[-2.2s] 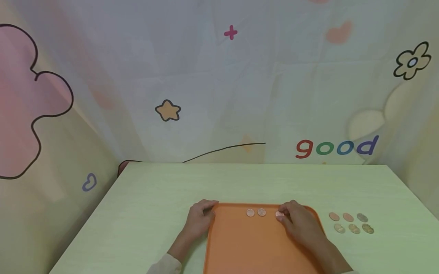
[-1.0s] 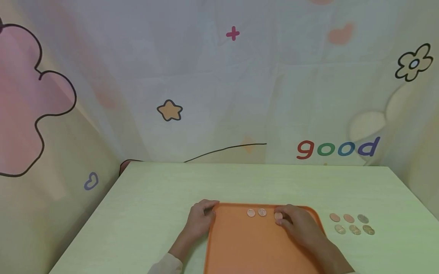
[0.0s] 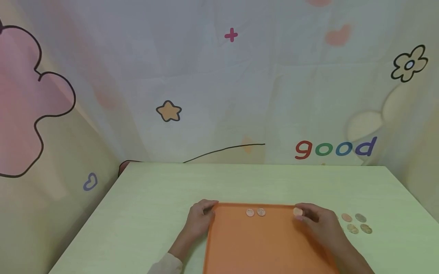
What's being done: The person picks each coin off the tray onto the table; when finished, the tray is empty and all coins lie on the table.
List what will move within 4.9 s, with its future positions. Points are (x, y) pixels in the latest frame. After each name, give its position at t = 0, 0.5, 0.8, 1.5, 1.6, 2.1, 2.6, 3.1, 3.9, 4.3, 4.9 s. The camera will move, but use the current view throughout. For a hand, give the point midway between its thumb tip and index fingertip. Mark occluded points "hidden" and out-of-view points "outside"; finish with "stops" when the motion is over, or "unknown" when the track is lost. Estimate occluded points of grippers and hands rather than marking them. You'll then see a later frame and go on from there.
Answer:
copper coin: (298, 212) (336, 223) (345, 234) (345, 241) (345, 241) (344, 242) hidden hidden (344, 242) stops
right hand: (292, 207) (327, 216) (338, 228) (335, 234) (335, 234) (335, 230) (317, 220) (281, 213) (259, 206) (258, 208) (259, 210)

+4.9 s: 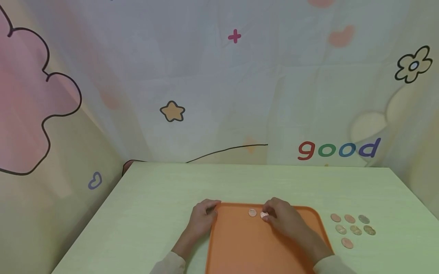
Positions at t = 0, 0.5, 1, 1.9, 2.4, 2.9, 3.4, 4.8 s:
copper coin: (264, 215) (265, 216) (266, 218) (271, 214) (279, 214) (292, 211) (311, 212) (367, 241)
right hand: (262, 211) (260, 212) (262, 214) (267, 208) (274, 207) (287, 206) (304, 206) (358, 232)

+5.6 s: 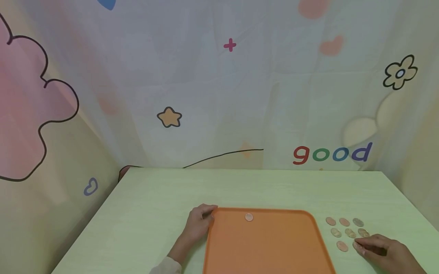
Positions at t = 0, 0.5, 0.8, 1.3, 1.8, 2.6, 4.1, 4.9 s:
right hand: (346, 238) (345, 236) (346, 230) (325, 226) (285, 218) (250, 213) (248, 215) (251, 219)

